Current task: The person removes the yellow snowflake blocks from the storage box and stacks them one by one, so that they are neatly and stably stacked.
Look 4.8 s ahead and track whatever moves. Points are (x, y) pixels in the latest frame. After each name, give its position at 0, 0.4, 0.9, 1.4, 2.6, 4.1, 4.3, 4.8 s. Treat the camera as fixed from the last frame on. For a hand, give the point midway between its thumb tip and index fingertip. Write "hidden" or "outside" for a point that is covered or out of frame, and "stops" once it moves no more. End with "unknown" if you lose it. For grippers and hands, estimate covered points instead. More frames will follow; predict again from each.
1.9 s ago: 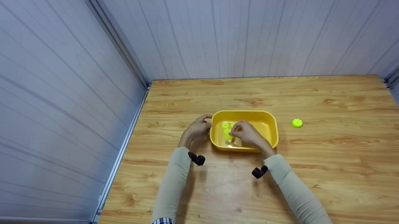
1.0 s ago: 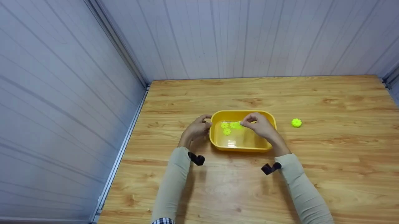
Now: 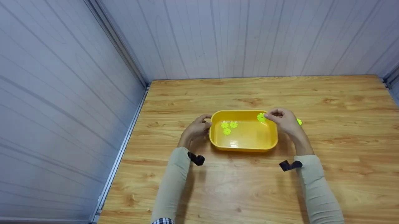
yellow snowflake block: (262, 117) (272, 116) (285, 118) (294, 119) (297, 121) stops
right hand: (264, 114) (275, 113) (288, 115) (297, 117) (300, 119) (304, 122) (304, 122) (299, 113)

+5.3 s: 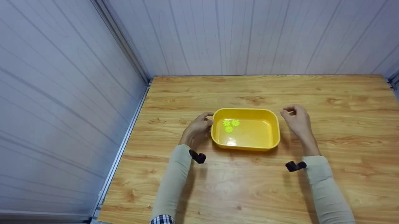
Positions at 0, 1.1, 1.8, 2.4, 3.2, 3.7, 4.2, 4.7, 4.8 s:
yellow snowflake block: (229, 129) (229, 129) (229, 129) (229, 129) (229, 132) (231, 129) (236, 125) (243, 118) (246, 116)
right hand: (281, 108) (243, 118) (233, 125) (229, 127) (229, 129) (232, 125) (237, 121) (245, 115) (247, 114)

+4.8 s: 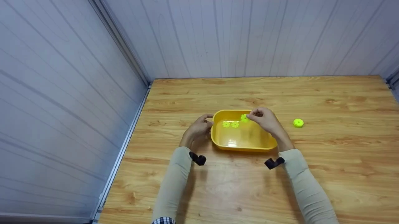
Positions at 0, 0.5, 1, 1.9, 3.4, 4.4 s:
yellow snowflake block: (245, 118) (254, 113) (267, 110) (295, 116) (299, 121) (299, 122)
right hand: (246, 115) (256, 109) (269, 106) (298, 114) (303, 119) (304, 116)

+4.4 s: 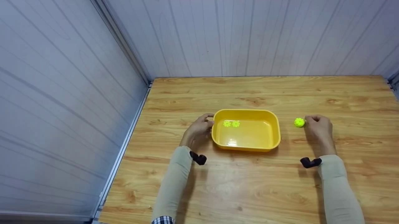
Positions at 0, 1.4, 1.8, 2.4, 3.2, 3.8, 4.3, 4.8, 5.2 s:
right hand: (305, 116) (273, 106) (259, 107) (243, 114) (235, 121) (234, 124) (239, 129) (239, 125) (240, 122)

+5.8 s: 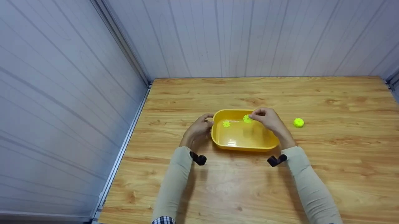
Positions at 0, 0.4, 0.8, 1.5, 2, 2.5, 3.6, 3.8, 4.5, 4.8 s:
yellow snowflake block: (248, 119) (255, 116) (265, 114) (287, 115) (295, 116) (300, 120) stops
right hand: (248, 115) (257, 112) (266, 110) (290, 111) (297, 113) (303, 117) (302, 118) (302, 118) (303, 118) (305, 116)

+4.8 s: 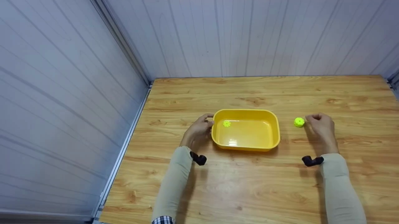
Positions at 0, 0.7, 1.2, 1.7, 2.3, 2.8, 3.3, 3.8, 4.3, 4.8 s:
yellow snowflake block: (226, 124) (226, 124) (226, 124) (226, 124) (226, 124) (226, 124) (226, 125) (225, 128) (226, 129) (227, 132)
right hand: (305, 115) (286, 106) (260, 108) (243, 113) (232, 118) (227, 121) (226, 125) (224, 127) stops

